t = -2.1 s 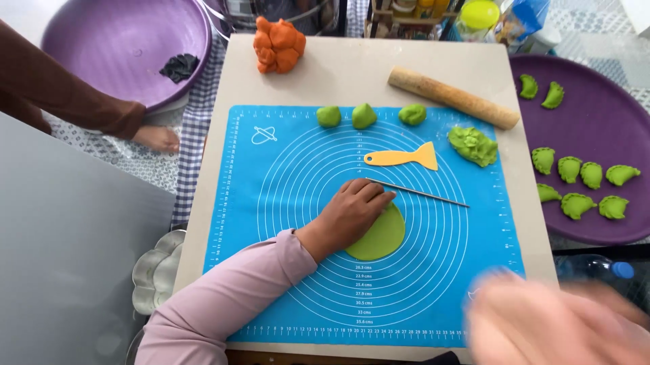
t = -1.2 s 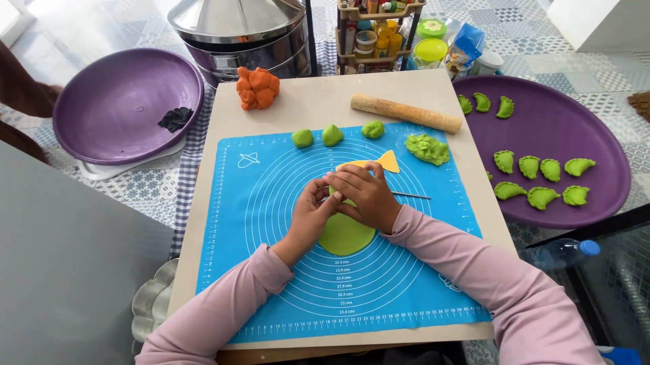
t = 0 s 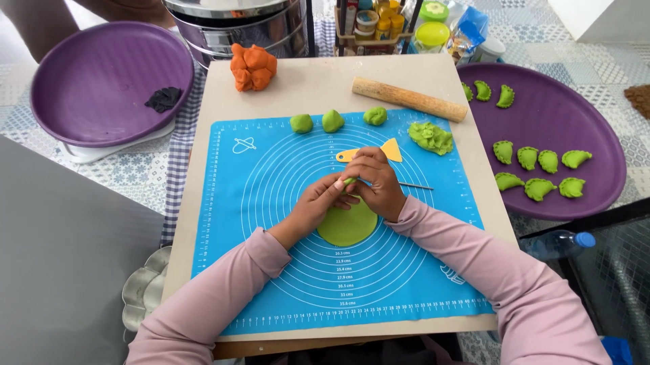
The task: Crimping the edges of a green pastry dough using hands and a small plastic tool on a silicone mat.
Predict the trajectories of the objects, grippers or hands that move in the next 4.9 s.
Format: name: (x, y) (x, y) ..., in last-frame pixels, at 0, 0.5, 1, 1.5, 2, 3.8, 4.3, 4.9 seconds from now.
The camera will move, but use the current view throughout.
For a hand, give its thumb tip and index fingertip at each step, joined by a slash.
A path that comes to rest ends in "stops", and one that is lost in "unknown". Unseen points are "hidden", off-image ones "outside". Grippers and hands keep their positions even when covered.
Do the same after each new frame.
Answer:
small green dough ball: (348, 184) (346, 187) (337, 192) (330, 194) (337, 195) hidden hidden (331, 189)
left hand: (340, 181)/(353, 171) (344, 183)/(349, 194) (340, 189)/(352, 181) (332, 181)/(339, 204) (330, 183)/(331, 165) (341, 185)/(349, 175) (343, 186)/(349, 178) (338, 183)/(343, 172)
right hand: (341, 188)/(339, 177) (342, 192)/(340, 179) (406, 109)/(401, 109) (411, 128)/(418, 131) (330, 208)/(328, 180) unknown

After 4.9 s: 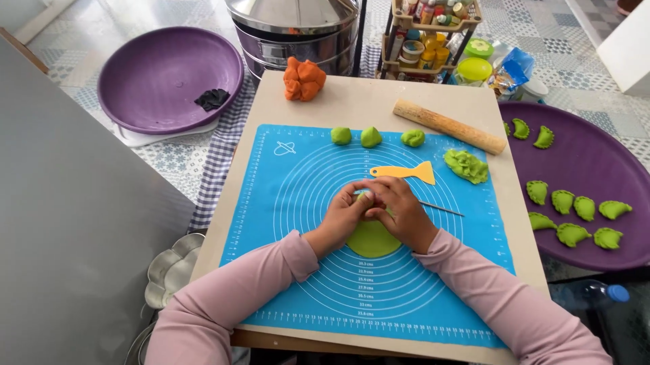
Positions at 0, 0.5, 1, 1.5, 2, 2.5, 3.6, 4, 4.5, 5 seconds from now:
small green dough ball: (363, 199) (374, 198) (368, 199) (377, 199) (365, 202) (370, 205) stops
left hand: (370, 194)/(375, 184) (372, 199)/(380, 185) (371, 195)/(384, 196) (368, 197)/(385, 190) (377, 198)/(379, 213) (378, 202)/(384, 201) (368, 193)/(375, 210) (382, 206)/(381, 217) (369, 189)/(379, 210) (368, 188)/(378, 211)
right hand: (365, 211)/(367, 178) (373, 201)/(372, 190) (367, 210)/(364, 182) (374, 198)/(366, 187) (364, 213)/(359, 191) (378, 207)/(358, 189) (365, 222)/(365, 177) (366, 216)/(357, 189) (368, 218)/(358, 183) (366, 217)/(359, 184)

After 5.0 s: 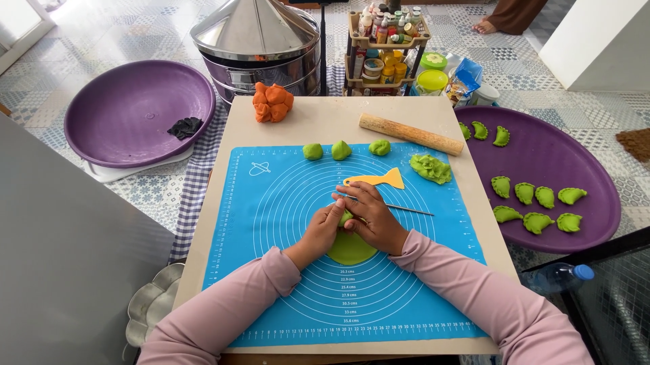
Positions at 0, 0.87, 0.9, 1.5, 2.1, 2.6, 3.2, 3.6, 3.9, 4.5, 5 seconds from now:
left hand: (342, 199)/(354, 220) (347, 205)/(356, 218) (347, 204)/(356, 218) (351, 207)/(359, 206) (342, 204)/(354, 203) (351, 207)/(357, 208) (350, 209)/(355, 196) (352, 213)/(360, 206) (348, 208)/(359, 199) (338, 206)/(348, 204) (337, 205)/(347, 197)
right hand: (342, 226)/(333, 196) (344, 220)/(332, 197) (344, 220)/(332, 197) (343, 218)/(339, 186) (340, 222)/(337, 186) (341, 219)/(334, 193) (341, 217)/(341, 202) (346, 213)/(347, 206) (351, 210)/(347, 201) (351, 210)/(339, 197) (346, 212)/(339, 195)

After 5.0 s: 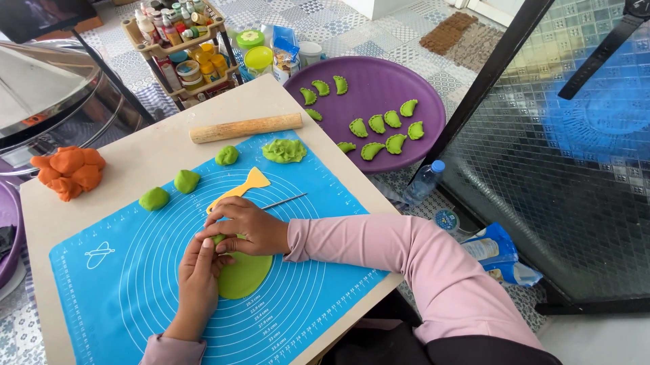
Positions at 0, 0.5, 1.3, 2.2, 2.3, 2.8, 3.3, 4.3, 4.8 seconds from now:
left hand: (208, 242)/(216, 227) (210, 242)/(218, 231) (218, 249)/(210, 224) (210, 245)/(220, 225) (213, 244)/(222, 223) (216, 240)/(227, 235) (220, 247)/(220, 224) (199, 240)/(221, 243) (214, 240)/(234, 242)
right hand: (216, 247)/(199, 235) (215, 250)/(198, 234) (222, 241)/(216, 238) (217, 246)/(199, 230) (219, 240)/(200, 227) (221, 253)/(194, 235) (219, 258)/(197, 227) (218, 257)/(198, 233) (221, 256)/(212, 240)

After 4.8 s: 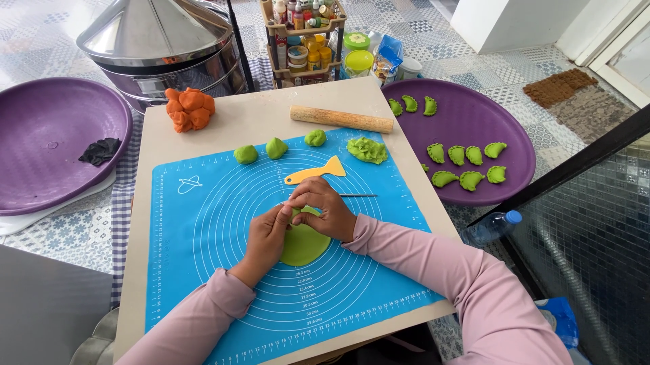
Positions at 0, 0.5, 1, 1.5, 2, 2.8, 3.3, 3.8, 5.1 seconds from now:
pinch of green filling: hidden hidden hidden hidden hidden hidden (359, 147) (293, 201) hidden
left hand: (287, 206)/(300, 215) (285, 207)/(296, 190) (285, 205)/(297, 198) (297, 212)/(303, 202) (285, 211)/(297, 190) (289, 204)/(294, 198) (291, 206)/(295, 198) (277, 209)/(286, 184) (282, 206)/(295, 203)
right hand: (290, 222)/(287, 206) (298, 212)/(295, 203) (289, 214)/(281, 190) (288, 219)/(283, 195) (286, 220)/(281, 201) (354, 144)/(352, 139) (357, 146)/(362, 141) (290, 205)/(290, 192) (309, 203)/(312, 202)

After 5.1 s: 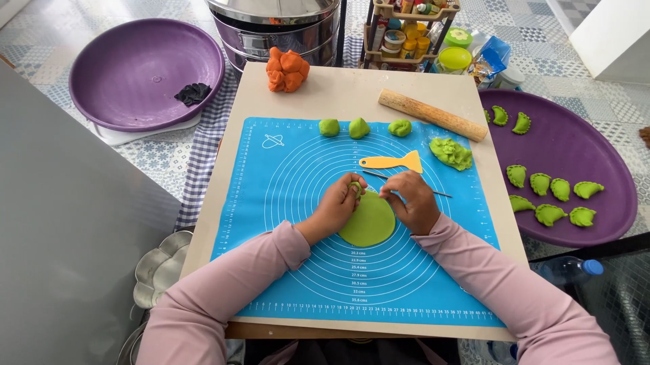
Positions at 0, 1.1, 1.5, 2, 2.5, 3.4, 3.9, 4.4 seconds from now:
small green dough ball: (355, 189) (368, 179) (366, 183) (363, 186) (368, 180) (364, 185) (364, 192) (356, 189)
left hand: (352, 186)/(366, 186) (362, 177)/(372, 160) (362, 183)/(371, 171) (361, 181)/(372, 172) (369, 181)/(375, 165) (371, 185)/(375, 176) (359, 180)/(371, 186) (349, 174)/(364, 181)
right hand: (381, 190)/(383, 190) (354, 187)/(356, 159) (352, 193)/(354, 168) (353, 199)/(354, 169) (372, 181)/(363, 175) (373, 182)/(357, 175) (376, 186)/(356, 182) (376, 179)/(354, 175)

